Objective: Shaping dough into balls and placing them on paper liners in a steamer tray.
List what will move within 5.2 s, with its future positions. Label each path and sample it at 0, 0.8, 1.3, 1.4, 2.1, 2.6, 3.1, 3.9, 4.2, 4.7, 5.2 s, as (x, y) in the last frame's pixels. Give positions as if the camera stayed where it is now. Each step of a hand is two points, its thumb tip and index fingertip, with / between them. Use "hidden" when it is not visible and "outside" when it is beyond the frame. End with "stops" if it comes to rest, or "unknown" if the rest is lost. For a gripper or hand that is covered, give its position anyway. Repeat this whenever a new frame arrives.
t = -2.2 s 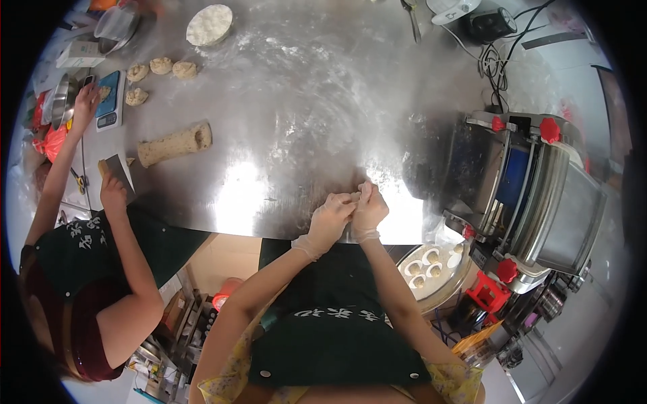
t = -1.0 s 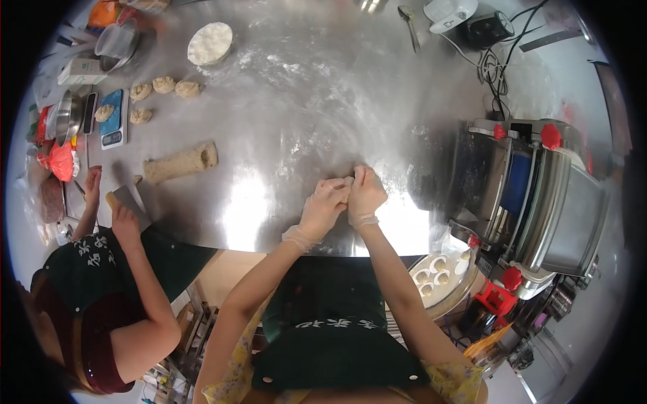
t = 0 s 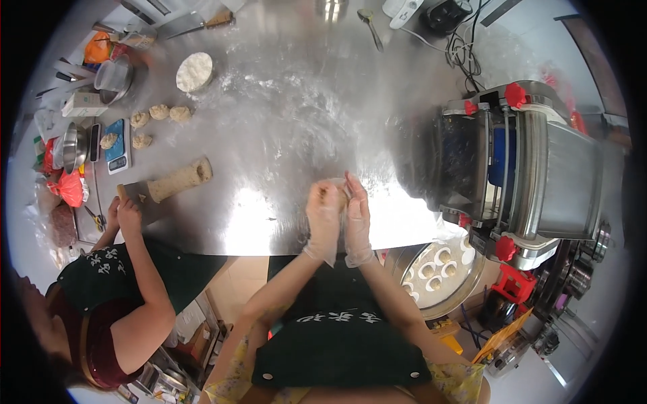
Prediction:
speckled dough ball: (328, 195) (348, 212) (354, 216) (345, 207) (366, 211) (371, 207) (375, 199) (336, 221) (326, 232) (309, 209) (291, 186)
left hand: (339, 194)/(334, 184) (374, 229)/(363, 179) (384, 247)/(373, 179) (381, 240)/(367, 174) (365, 198)/(374, 165) (389, 216)/(388, 174) (391, 201)/(381, 169) (352, 226)/(341, 191) (335, 227)/(321, 198) (274, 222)/(256, 201) (288, 203)/(281, 171)
right hand: (354, 197)/(352, 181) (372, 180)/(323, 179) (378, 190)/(327, 180) (382, 195)/(335, 172) (374, 176)/(339, 175) (387, 173)/(345, 171) (396, 174)/(350, 172) (340, 199)/(304, 197) (342, 207)/(316, 203) (300, 191)/(308, 168) (309, 195)/(310, 170)

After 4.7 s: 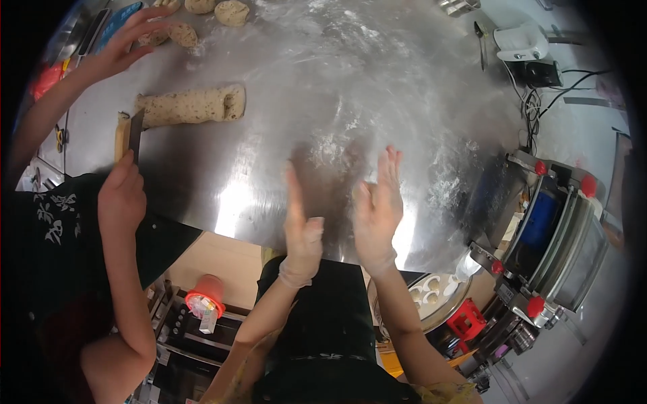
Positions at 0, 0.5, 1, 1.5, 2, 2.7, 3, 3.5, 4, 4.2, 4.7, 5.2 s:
speckled dough ball: (376, 212) (358, 173) (357, 176) (359, 177) (354, 190) (354, 199) (353, 203) (358, 198) (351, 207) (361, 205) stops
left hand: (324, 215)/(295, 173) (362, 198)/(341, 145) (354, 194)/(338, 149) (376, 182)/(346, 140) (358, 201)/(327, 144) (363, 193)/(329, 138) (360, 199)/(324, 153) (369, 200)/(346, 152) (347, 211)/(329, 163) (367, 227)/(344, 171) (358, 222)/(329, 161) (319, 198)/(319, 171)
right hand: (365, 183)/(381, 156) (390, 196)/(381, 159) (394, 183)/(392, 143) (371, 188)/(372, 147) (388, 202)/(385, 152) unknown

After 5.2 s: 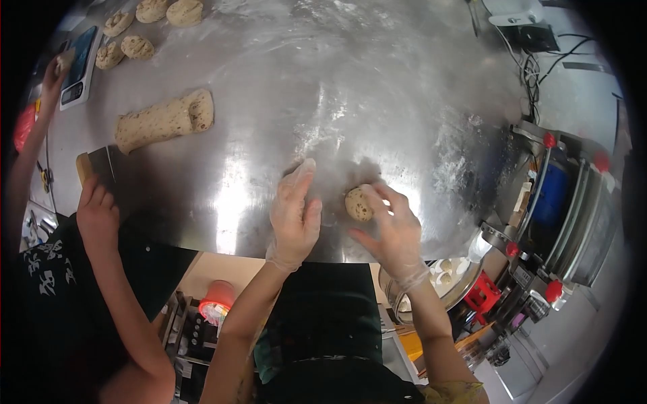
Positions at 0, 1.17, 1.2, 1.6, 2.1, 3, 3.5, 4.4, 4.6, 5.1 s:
speckled dough ball: (360, 203) (466, 280) (465, 277) (457, 263) (465, 269) stops
round white paper liner: hidden hidden hidden hidden hidden (481, 244) (457, 276) (436, 289) (437, 297) (440, 293)
left hand: (313, 199)/(309, 170) (405, 206)/(414, 189) (404, 205)/(411, 187) (401, 201)/(404, 182) (404, 209)/(409, 195) (417, 222)/(424, 212) (456, 276)/(454, 273) (435, 286)/(432, 285) (438, 293)/(440, 290) (433, 285)/(448, 279)
right hand: (359, 229)/(367, 189) (459, 281)/(470, 280) (461, 278)/(471, 278) (453, 263)/(461, 263) (480, 253)/(486, 252) (480, 254)/(479, 254) (459, 282)/(457, 282) (440, 295)/(439, 292) (430, 310)/(430, 306) (426, 315)/(427, 312)

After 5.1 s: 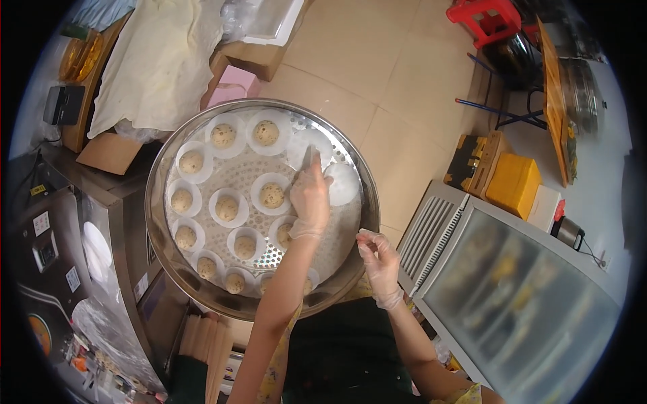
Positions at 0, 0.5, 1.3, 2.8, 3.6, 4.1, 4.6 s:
stack of white paper liners: hidden hidden (109, 237) (262, 246) (247, 251) (217, 272) (211, 291)
left hand: (330, 181)/(317, 152) (215, 246)/(182, 238) (138, 264)/(114, 258) (252, 252)/(252, 248) (237, 258)/(235, 252) (210, 280)/(208, 274) (204, 299)/(201, 293)
right hand: (362, 245)/(363, 235) (287, 237)/(285, 220) (111, 227)/(101, 198) (363, 211)/(361, 210) (345, 248)/(347, 244) (338, 240)/(344, 232) (235, 213)/(227, 190)

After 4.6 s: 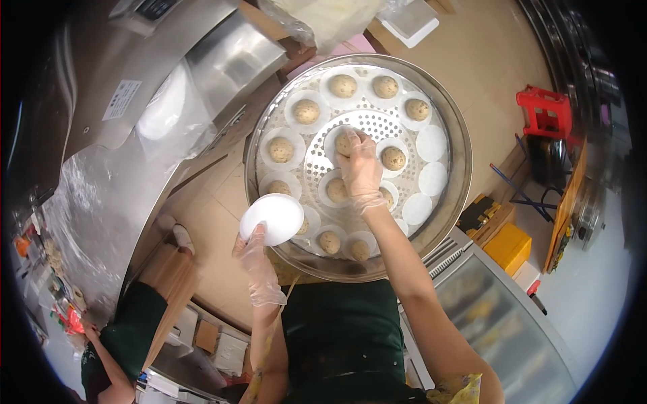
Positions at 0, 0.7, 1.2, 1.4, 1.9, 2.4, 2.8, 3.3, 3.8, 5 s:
dough ball on paper liner: (392, 158) (388, 148) (377, 126) stops
dough ball on paper liner: (338, 190) (338, 190) (338, 190) (339, 189) (323, 183) stops
dough ball on paper liner: (385, 198) (385, 198) (385, 198) (385, 198) (385, 198) (355, 208) (346, 210) stops
stack of white paper liners: (272, 219) (275, 217) (277, 217) (271, 214) (268, 217) (275, 215) (294, 215) (340, 218) (310, 208) (338, 201)
left hand: (259, 225)/(254, 217) (263, 222)/(257, 214) (264, 223)/(260, 215) (260, 222)/(255, 214) (256, 224)/(250, 217) (262, 221)/(257, 214) (282, 220)/(278, 212) (327, 219)/(323, 214) (297, 208)/(295, 203) (332, 203)/(326, 197)
right hand: (340, 155)/(349, 130) (379, 154)/(395, 134) (366, 144)/(386, 123) (339, 202)/(349, 176) (319, 197)/(327, 170) (350, 219)/(357, 198) (342, 222)/(345, 198) (359, 219)/(361, 216) (386, 205)/(389, 203) (409, 190)/(411, 190)

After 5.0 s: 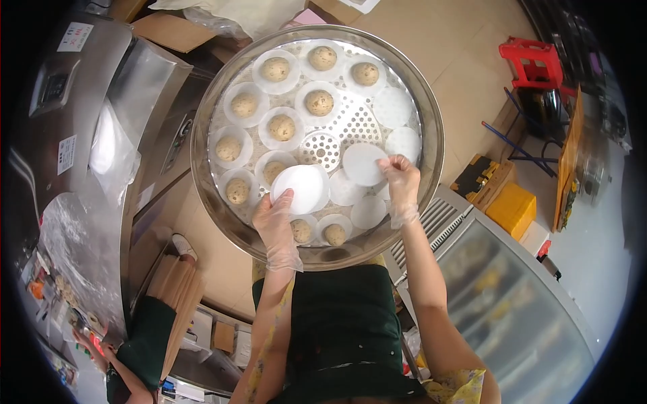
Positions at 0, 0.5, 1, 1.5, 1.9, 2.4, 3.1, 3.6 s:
stack of white paper liners: (298, 189) (297, 190) (303, 181) (289, 185) (312, 171) (323, 151) (319, 124) (187, 71)
round white paper liner: hidden hidden (333, 178) (353, 121) stops
round white paper liner: hidden hidden hidden hidden hidden (322, 153) (308, 165) hidden
left hand: (290, 192)/(285, 186) (288, 192)/(281, 185) (297, 184)/(290, 179) (282, 189)/(276, 180) (297, 190)/(291, 180) (262, 208)/(254, 196) (208, 233)/(200, 225) (143, 279)/(140, 275)
right hand: (378, 163)/(381, 163) (381, 157)/(390, 151) (346, 175)/(349, 175) (371, 120)/(379, 118) (332, 166)/(333, 165) (344, 151)/(346, 149) (345, 133)/(343, 132) (200, 63)/(211, 56)

